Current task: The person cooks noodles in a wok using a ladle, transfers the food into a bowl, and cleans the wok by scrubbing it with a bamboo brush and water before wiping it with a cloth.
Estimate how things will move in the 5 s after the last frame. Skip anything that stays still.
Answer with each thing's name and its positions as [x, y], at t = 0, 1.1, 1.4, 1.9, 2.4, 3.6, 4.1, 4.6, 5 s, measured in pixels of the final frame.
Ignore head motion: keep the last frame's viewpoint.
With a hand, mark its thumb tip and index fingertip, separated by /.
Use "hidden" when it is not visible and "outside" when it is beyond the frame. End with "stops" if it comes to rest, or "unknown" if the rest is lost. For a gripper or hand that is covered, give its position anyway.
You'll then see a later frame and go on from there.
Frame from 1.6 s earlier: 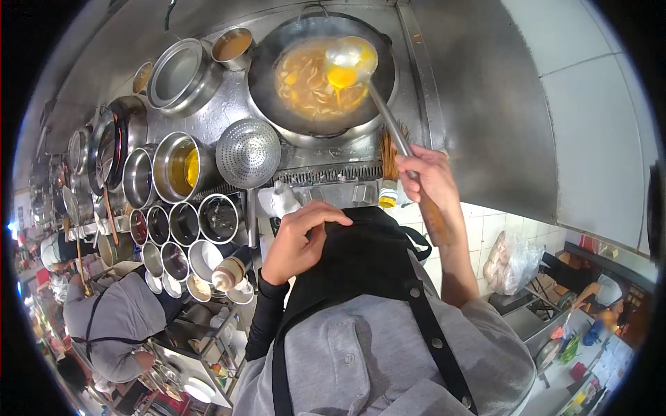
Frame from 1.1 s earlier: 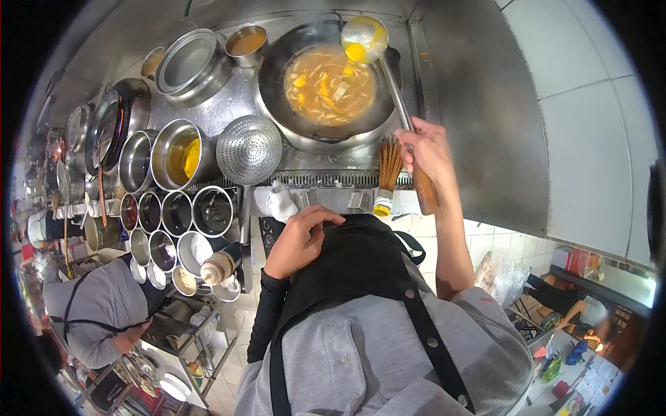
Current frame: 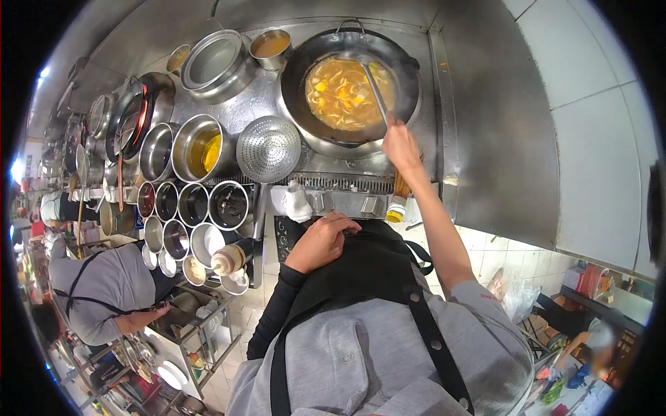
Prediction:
long steel ladle with wooden handle: [381, 104] [373, 127] [373, 127] [373, 127] [373, 127] [374, 130] [372, 127] [371, 125] [370, 122]
left hand: [338, 235]/[357, 227] [398, 264]/[422, 266] [455, 269]/[470, 267] [451, 269]/[448, 264] [484, 345]/[493, 338] [334, 218]/[348, 216] [347, 216]/[358, 213] [347, 222]/[359, 220] [346, 223]/[360, 218]
right hand: [390, 135]/[392, 114] [334, 207]/[337, 211] [297, 261]/[305, 258] [297, 248]/[306, 245] [306, 231]/[314, 229] [373, 174]/[376, 171] [379, 181]/[388, 160] [379, 180]/[389, 159] [379, 173]/[387, 159]

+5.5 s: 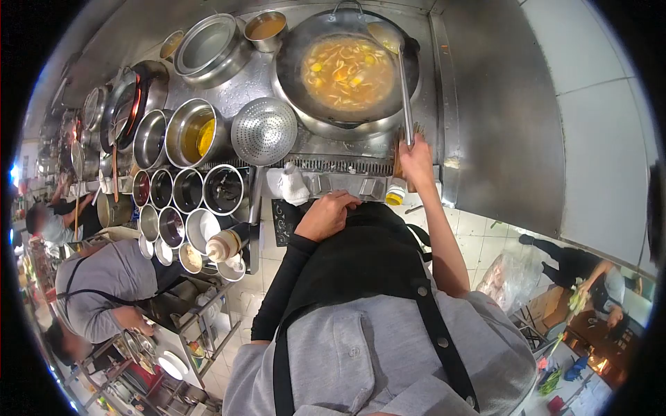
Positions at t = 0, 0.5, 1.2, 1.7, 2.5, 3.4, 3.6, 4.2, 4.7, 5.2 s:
long steel ladle with wooden handle: [406, 102] [405, 114] [406, 116] [417, 110] [372, 94] [366, 99] stops
white cloth: [292, 184] [292, 184] [292, 184] [292, 184] [294, 185] [328, 191] [331, 181] [323, 188] [316, 198] [296, 203]
left hand: [344, 208]/[357, 203] [344, 209]/[357, 205] [341, 209]/[355, 205] [335, 207]/[347, 201] [296, 185]/[281, 179] [318, 180]/[331, 171] [328, 179]/[325, 159] [292, 175]/[306, 166] [292, 203]/[297, 189] [298, 197]/[305, 186]
right hand: [402, 144]/[409, 145] [401, 162]/[405, 164] [402, 165]/[406, 166] [410, 158]/[414, 162] [389, 130]/[391, 126] [380, 145]/[381, 129] [359, 167]/[362, 166] [340, 195]/[343, 181] [337, 188]/[331, 176] [309, 200]/[300, 191]

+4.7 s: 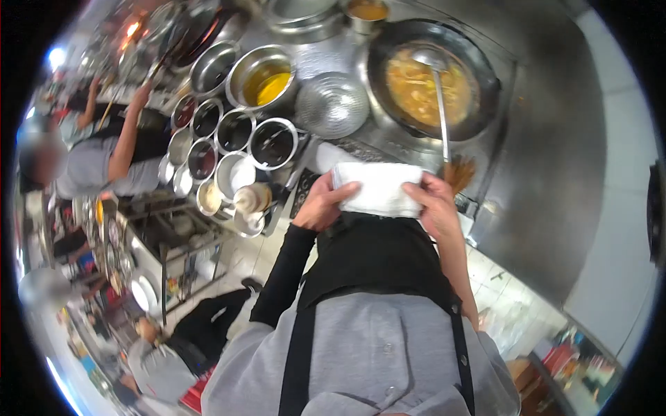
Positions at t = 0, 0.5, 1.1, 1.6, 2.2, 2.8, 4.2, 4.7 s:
long steel ladle with wooden handle: [441, 112] [441, 112] [444, 118] [467, 118] [467, 129] [454, 128] [481, 148] [447, 171]
large black wok: [432, 79] [432, 79] [432, 79] [432, 79] [432, 79] [432, 79] [424, 91] [418, 97]
white cloth: [378, 189] [359, 187] [351, 189] [370, 178] [370, 177] [379, 158] [409, 161] [404, 169]
left hand: [356, 185]/[361, 173] [368, 181]/[373, 173] [376, 186]/[376, 179] [379, 174]/[379, 168] [371, 170]/[377, 169] [387, 154]/[388, 156] [409, 146]/[413, 148] [403, 155]/[407, 155]
right hand: [403, 188]/[400, 175] [376, 189]/[368, 177] [438, 166]/[452, 158] [460, 161]/[463, 159] [465, 172]/[468, 164] [461, 164]/[468, 147] [475, 190]/[483, 174] [446, 209]/[450, 194]

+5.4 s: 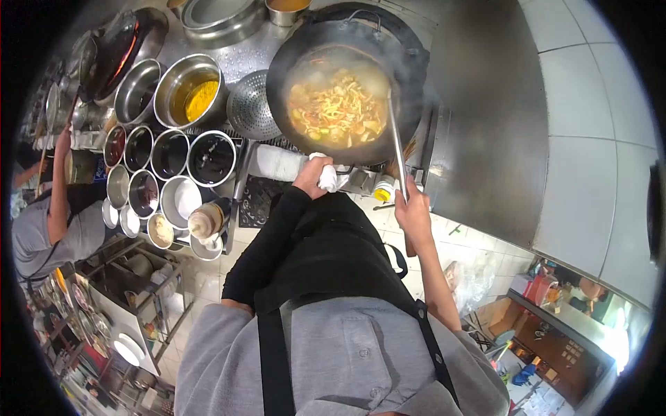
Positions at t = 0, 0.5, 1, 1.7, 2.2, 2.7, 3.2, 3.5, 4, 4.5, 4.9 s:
long steel ladle with wooden handle: [399, 152] [362, 184] [366, 240] [258, 322] [205, 366] [140, 377] [119, 389] [112, 386] [109, 371] [105, 364] [118, 381]
large black wok: [346, 92] [326, 113] [255, 163] [201, 315] [200, 355] [164, 382] [137, 392] [127, 390] [124, 385] stops
white cloth: [326, 174] [331, 203] [344, 279] [298, 324] [262, 355] [195, 377] [160, 388] [149, 388] [143, 382] stops
left hand: [330, 163]/[331, 164] [332, 191]/[335, 190] [337, 272]/[340, 267] [289, 326]/[287, 319] [254, 353]/[251, 350] [192, 377]/[191, 377] [157, 388]/[158, 387] [146, 388]/[147, 388] [141, 382]/[141, 382] stops
right hand: [399, 191]/[403, 176] [394, 217]/[377, 212] [432, 265]/[404, 258] [287, 315]/[280, 316] [210, 364]/[215, 360] [140, 377]/[146, 375] [117, 389]/[121, 387] [109, 387]/[114, 386] [111, 377]/[112, 372] [109, 366]/[106, 364] [118, 383]/[121, 379]

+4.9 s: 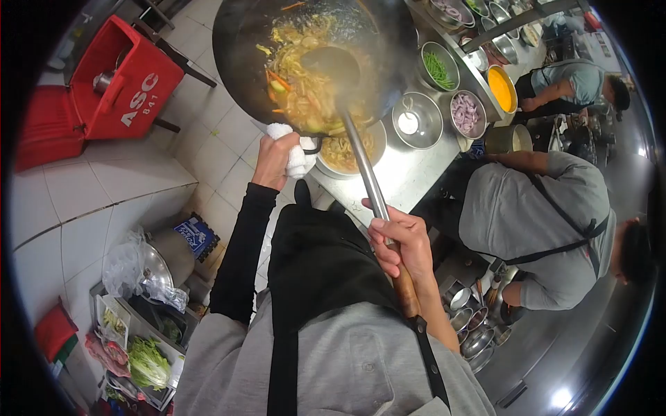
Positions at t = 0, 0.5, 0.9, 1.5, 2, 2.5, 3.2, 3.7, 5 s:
long steel ladle with wooden handle: [369, 179] [413, 198] [413, 173] [368, 172] [414, 202] [375, 185] [419, 215] [409, 181] [395, 183]
white cloth: [295, 152] [290, 150] [289, 152] [292, 155] [291, 149] [308, 148] [294, 147] [300, 153] [296, 156]
left hand: [295, 140]/[294, 141] [291, 137]/[288, 138] [290, 139]/[286, 143] [294, 142]/[290, 145] [292, 135]/[289, 139] [308, 134]/[306, 138] [294, 134]/[293, 138] [300, 139]/[298, 144] [296, 143]/[291, 147]
right hand: [379, 224]/[367, 205] [423, 266]/[416, 237] [415, 226]/[422, 197] [390, 216]/[368, 199] [427, 265]/[430, 232] [384, 230]/[371, 209] [429, 275]/[428, 246] [410, 240]/[411, 211] [418, 239]/[397, 219]

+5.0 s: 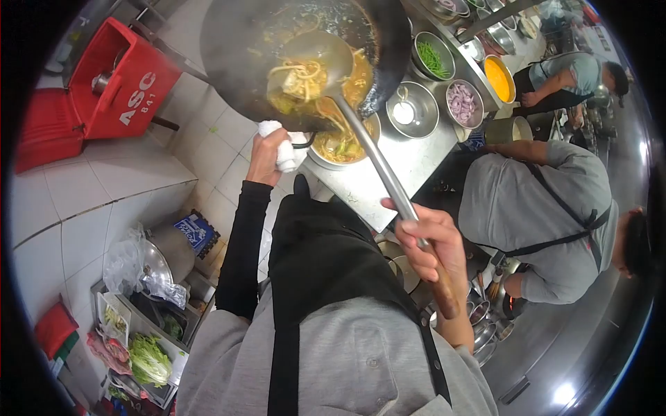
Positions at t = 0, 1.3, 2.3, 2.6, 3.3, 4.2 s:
long steel ladle with wooden handle: [383, 168] [422, 190] [435, 186] [400, 186] [344, 146] [307, 250]
large black wok: [306, 44] [299, 48] [290, 45] [299, 42] [292, 53] [232, 167]
white cloth: [286, 147] [279, 142] [271, 141] [277, 150] [279, 168] [265, 271]
left hand: [286, 133]/[282, 137] [280, 128]/[278, 129] [271, 128]/[268, 131] [278, 137]/[276, 138] [279, 154]/[276, 160] [261, 258]/[261, 260]
right hand: [408, 225]/[386, 205] [461, 251]/[453, 218] [468, 260]/[466, 225] [434, 247]/[428, 212] [369, 201]/[368, 158] [347, 291]/[340, 260]

